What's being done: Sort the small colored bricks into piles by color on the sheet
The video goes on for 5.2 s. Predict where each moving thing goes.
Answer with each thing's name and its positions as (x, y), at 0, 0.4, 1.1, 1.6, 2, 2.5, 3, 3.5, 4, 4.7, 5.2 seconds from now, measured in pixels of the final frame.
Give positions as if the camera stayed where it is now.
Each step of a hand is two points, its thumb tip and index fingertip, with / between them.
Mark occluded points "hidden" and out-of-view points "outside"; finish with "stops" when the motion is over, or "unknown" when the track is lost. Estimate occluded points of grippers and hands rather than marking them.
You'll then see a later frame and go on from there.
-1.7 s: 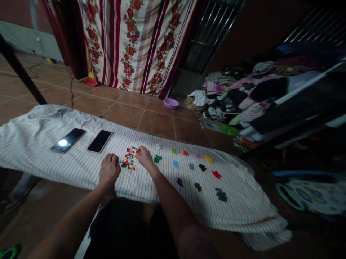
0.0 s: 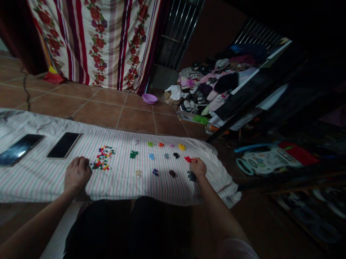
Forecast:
small red brick: hidden hidden hidden hidden hidden hidden hidden (99, 152) (105, 151) (129, 154) (148, 156)
right hand: (194, 161)/(191, 160) (193, 161)/(191, 160) (181, 157)/(179, 155) (144, 152)/(141, 152) (116, 153)/(113, 154) (104, 152)/(101, 151) (102, 150)/(102, 152) (101, 151)/(100, 151) (104, 153)/(104, 152) (129, 156)/(127, 156) (149, 158)/(147, 157)

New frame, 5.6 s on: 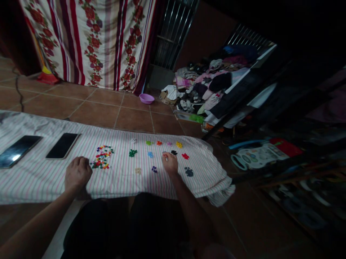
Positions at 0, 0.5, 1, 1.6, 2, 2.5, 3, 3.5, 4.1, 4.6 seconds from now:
small red brick: (164, 155) (184, 156) (187, 157) (187, 157) hidden hidden hidden hidden hidden hidden
right hand: (165, 157)/(163, 156) (185, 159)/(183, 157) (189, 157)/(188, 156) (189, 157)/(187, 156) (189, 156)/(186, 155) (172, 153)/(170, 152) (145, 152)/(142, 152) (111, 156)/(107, 156) (99, 155)/(97, 155) (100, 154)/(98, 155)

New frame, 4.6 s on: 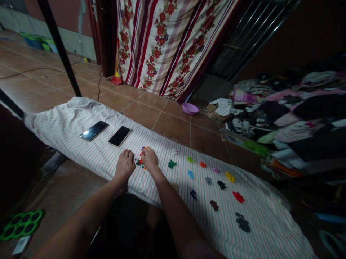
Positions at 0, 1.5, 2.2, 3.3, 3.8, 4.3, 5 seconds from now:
small red brick: (143, 153) (185, 170) (233, 196) hidden hidden hidden hidden
right hand: (143, 154)/(141, 154) (187, 175)/(182, 172) (237, 200)/(231, 195) (243, 202)/(238, 197) (229, 195)/(224, 191) (199, 177)/(195, 174) (149, 165)/(146, 163)

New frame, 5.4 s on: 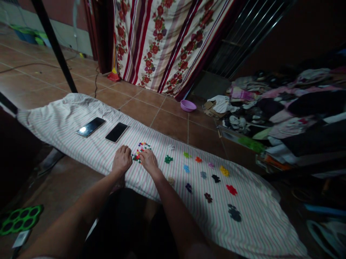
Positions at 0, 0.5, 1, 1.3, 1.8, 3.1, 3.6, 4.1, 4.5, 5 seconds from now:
small red brick: hidden (140, 154) (144, 152) (150, 154) (171, 162) (235, 194) (235, 195) hidden hidden hidden
right hand: (140, 155)/(137, 155) (139, 156)/(137, 157) (145, 155)/(142, 153) (153, 157)/(149, 156) (174, 167)/(169, 163) (240, 196)/(235, 191) (238, 196)/(233, 190) (238, 196)/(233, 190) (226, 188)/(222, 183) (196, 175)/(191, 171)

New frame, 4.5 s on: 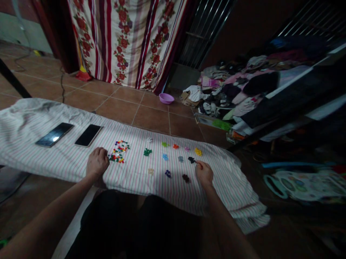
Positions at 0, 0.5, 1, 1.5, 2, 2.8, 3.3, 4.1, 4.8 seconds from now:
small brown brick: hidden hidden hidden hidden hidden (115, 154) (141, 158) (190, 175) (185, 176)
right hand: (199, 165)/(196, 162) (173, 160)/(169, 158) (136, 161)/(133, 160) (114, 160)/(111, 159) (112, 159)/(111, 157) (116, 157)/(114, 156) (142, 161)/(139, 159) (192, 177)/(189, 174) (186, 178)/(184, 175)

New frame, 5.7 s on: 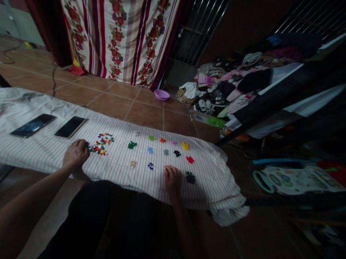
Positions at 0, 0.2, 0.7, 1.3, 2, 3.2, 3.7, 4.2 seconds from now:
right hand: (166, 171)/(164, 168) (166, 171)/(164, 168) (157, 171)/(155, 167) (149, 164)/(151, 161) (148, 165)/(150, 163) stops

